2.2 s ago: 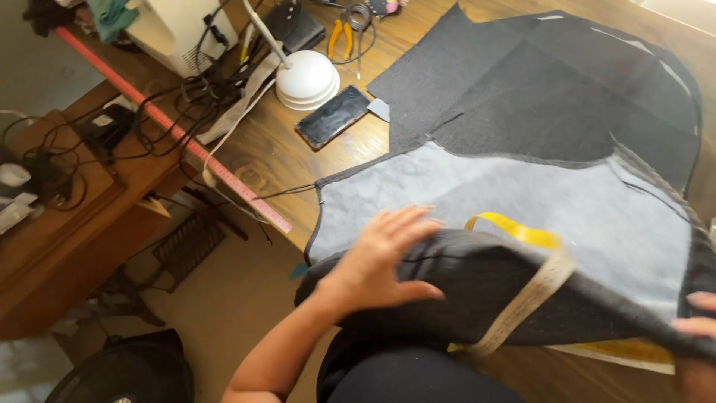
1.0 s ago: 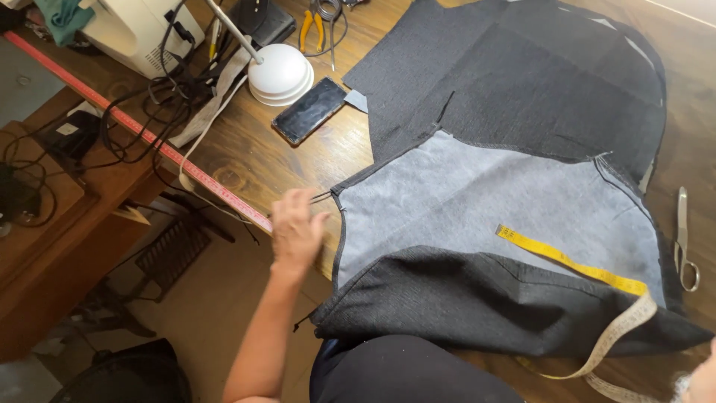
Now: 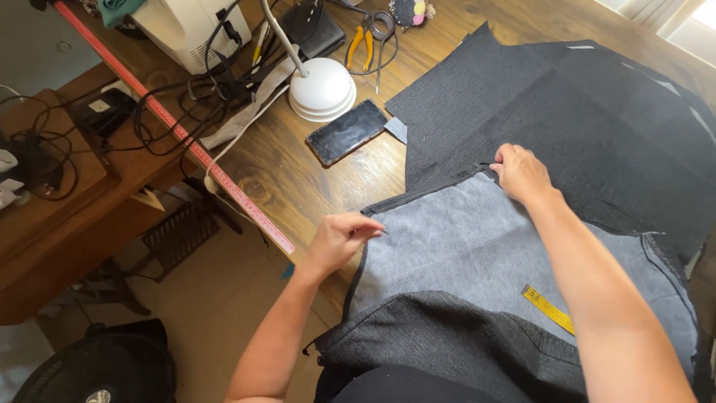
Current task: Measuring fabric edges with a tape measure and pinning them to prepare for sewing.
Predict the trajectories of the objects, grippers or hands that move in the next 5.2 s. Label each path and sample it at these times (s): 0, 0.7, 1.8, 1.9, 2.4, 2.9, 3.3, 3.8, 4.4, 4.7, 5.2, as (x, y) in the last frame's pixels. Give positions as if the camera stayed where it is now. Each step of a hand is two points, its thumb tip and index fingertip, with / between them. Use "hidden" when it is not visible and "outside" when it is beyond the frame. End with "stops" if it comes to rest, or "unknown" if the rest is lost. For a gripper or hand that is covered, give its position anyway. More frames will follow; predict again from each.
black denim piece with grey lining: (503, 285) (502, 294) (514, 297) (510, 296) (515, 291) (516, 290) (512, 290) (507, 290) (505, 286) (507, 286) (513, 285)
left hand: (378, 233)/(381, 229) (403, 233)/(405, 230) (494, 193)/(499, 197) (483, 187)/(493, 184) (472, 180)/(479, 176) (468, 179)/(468, 180) (471, 183)/(472, 178) (470, 175)/(469, 174) (463, 171)/(466, 171) (470, 176)/(470, 170) (473, 168)/(475, 163)
right hand: (493, 166)/(501, 162) (477, 205)/(481, 191) (520, 193)/(520, 189) (509, 182)/(511, 178) (486, 177)/(490, 172) (470, 178)/(474, 181) (480, 178)/(485, 167) (483, 174)/(483, 167) (472, 176)/(472, 171) (473, 175)/(480, 166) (475, 174)/(481, 165)

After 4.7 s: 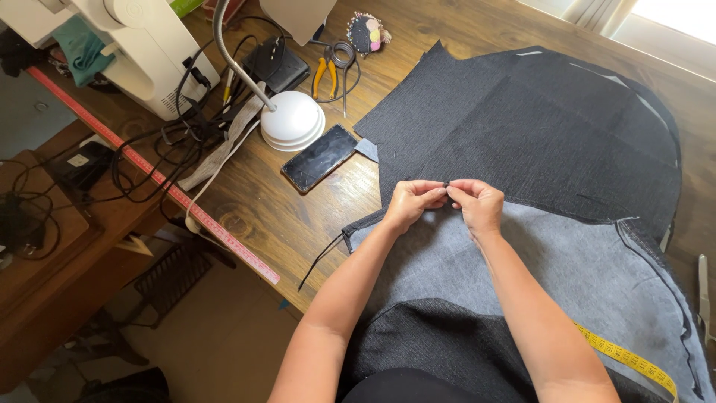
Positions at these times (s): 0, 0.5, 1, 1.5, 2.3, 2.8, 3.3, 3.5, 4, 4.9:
black denim piece with grey lining: (498, 293) (503, 292) (499, 292) (500, 292) (498, 297) (485, 290) stops
left hand: (444, 190)/(444, 184) (446, 182)/(447, 176) (448, 170)/(450, 172) (447, 163)/(450, 163) (348, 252)/(337, 238) (352, 241)/(351, 238) (355, 248)/(363, 242) (356, 239)/(350, 234) (348, 249)/(351, 254) (350, 228)/(353, 234)
right hand: (447, 188)/(452, 179) (449, 187)/(454, 178) (450, 191)/(458, 178) (448, 190)/(455, 179) (377, 263)/(383, 246) (366, 270)/(365, 268) (352, 225)/(353, 225) (354, 225)/(354, 220) (362, 241)/(365, 242) (344, 241)/(346, 239)

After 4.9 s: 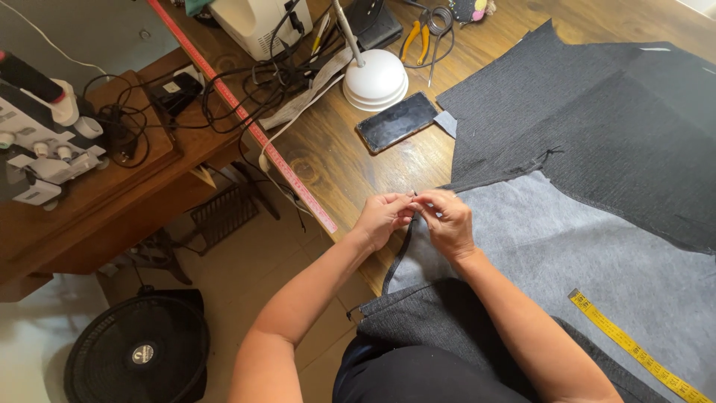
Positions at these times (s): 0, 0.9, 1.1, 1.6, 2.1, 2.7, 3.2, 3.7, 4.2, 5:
black denim piece with grey lining: (548, 282) (550, 280) (551, 282) (551, 279) (559, 296) (557, 310) (599, 312) (597, 320) (584, 318) (580, 316)
left hand: (416, 193)/(416, 201) (417, 188)/(419, 190) (420, 194)/(422, 188) (407, 174)/(409, 178) (388, 171)/(392, 170) (543, 220)/(550, 211) (699, 266)/(702, 251) outside/(699, 277) (673, 294)/(675, 283) (674, 266)/(678, 262)
right hand: (411, 202)/(414, 201) (420, 198)/(424, 191) (421, 196)/(424, 188) (419, 197)/(423, 185) (425, 197)/(431, 180) (715, 239)/outside outside (693, 288)/(697, 288) (687, 313)/(679, 310) (689, 264)/(698, 267)

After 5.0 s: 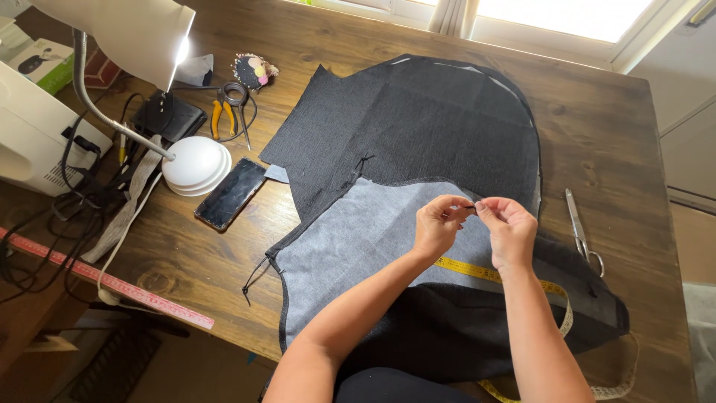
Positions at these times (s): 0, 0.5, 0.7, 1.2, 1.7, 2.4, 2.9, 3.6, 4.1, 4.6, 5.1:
black denim piece with grey lining: (436, 280) (436, 279) (436, 280) (437, 281) (436, 282) (435, 285) (424, 283) (367, 305) (388, 288) (407, 295) (443, 311)
left hand: (471, 208)/(470, 204) (468, 211)/(465, 205) (468, 210)/(471, 212) (469, 210)/(474, 212) (463, 197)/(464, 202) (449, 204)/(447, 196) (264, 374)/(248, 363) outside outside outside outside/(283, 395)
right hand: (478, 202)/(484, 201) (468, 222)/(471, 214) (471, 217)/(472, 211) (480, 206)/(476, 209) (474, 210)/(473, 204) (481, 193)/(481, 188) (445, 311)/(453, 285) (466, 331)/(460, 323) (459, 333)/(459, 319) (457, 330)/(475, 287) outside

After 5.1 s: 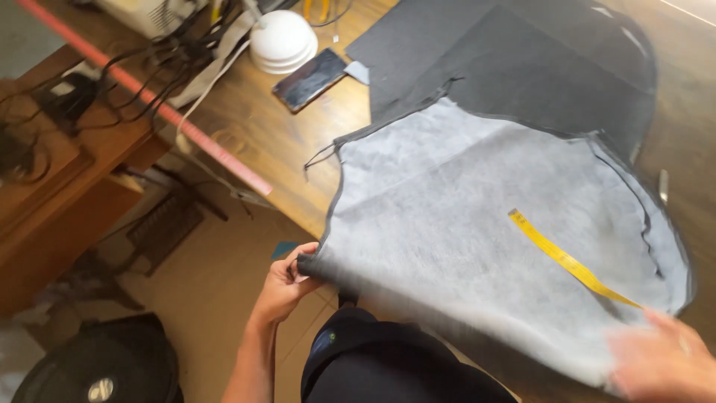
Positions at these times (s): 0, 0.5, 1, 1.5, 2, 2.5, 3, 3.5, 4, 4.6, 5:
black denim piece with grey lining: (492, 235) (539, 241) (553, 217) (515, 181) (538, 149) (509, 153) (519, 151) (531, 146) (538, 133) (560, 124) (553, 94)
yellow and white tape measure: (582, 272) (582, 272) (582, 272) (582, 272) (582, 272) (582, 272) (582, 272) (582, 272) (582, 272) (627, 308) (645, 294)
left hand: (323, 278)/(322, 261) (385, 164)/(370, 137) (411, 104)/(398, 99) (394, 99)/(376, 78) (404, 59)/(385, 55) (421, 158)/(422, 113) (430, 280)/(440, 243) (391, 236)/(402, 243) (538, 114)/(552, 112) (612, 82)/(621, 71) (517, 196)/(540, 153)
right hand: (649, 377)/(618, 365) outside (675, 358)/(684, 349) (645, 286)/(637, 273) outside (619, 261)/(656, 263) (615, 269)/(644, 266) (527, 231)/(561, 191) (582, 190)/(578, 185) (701, 289)/outside (624, 215)/(628, 225)

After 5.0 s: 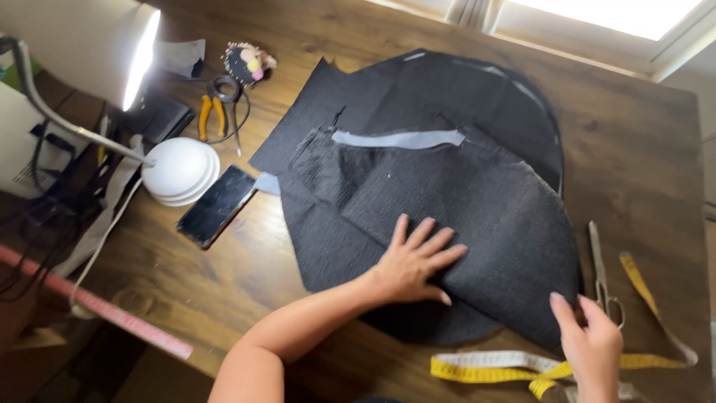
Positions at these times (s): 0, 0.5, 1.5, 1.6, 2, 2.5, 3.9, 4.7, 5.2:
black denim piece with grey lining: (453, 213) (440, 246) (388, 336) (388, 336) (380, 302) (376, 291) (373, 279) (371, 277) (371, 272)
yellow and white tape measure: (621, 362) (621, 362) (621, 362) (593, 379) (591, 386) (596, 401) outside outside outside
left hand: (453, 301)/(465, 249) (427, 294)/(415, 284) outside outside (445, 394)/(441, 396) (445, 390)/(439, 396) (460, 376)/(461, 366) (464, 374)/(462, 366) (465, 366)/(465, 363)
right hand: (562, 300)/(570, 302) (448, 381)/(440, 339) (552, 391)/(551, 386) (535, 378)/(531, 360) (559, 380)/(557, 375) outside/(544, 386) (487, 399)/(487, 394) (478, 387)/(482, 396) (465, 393)/(481, 383)

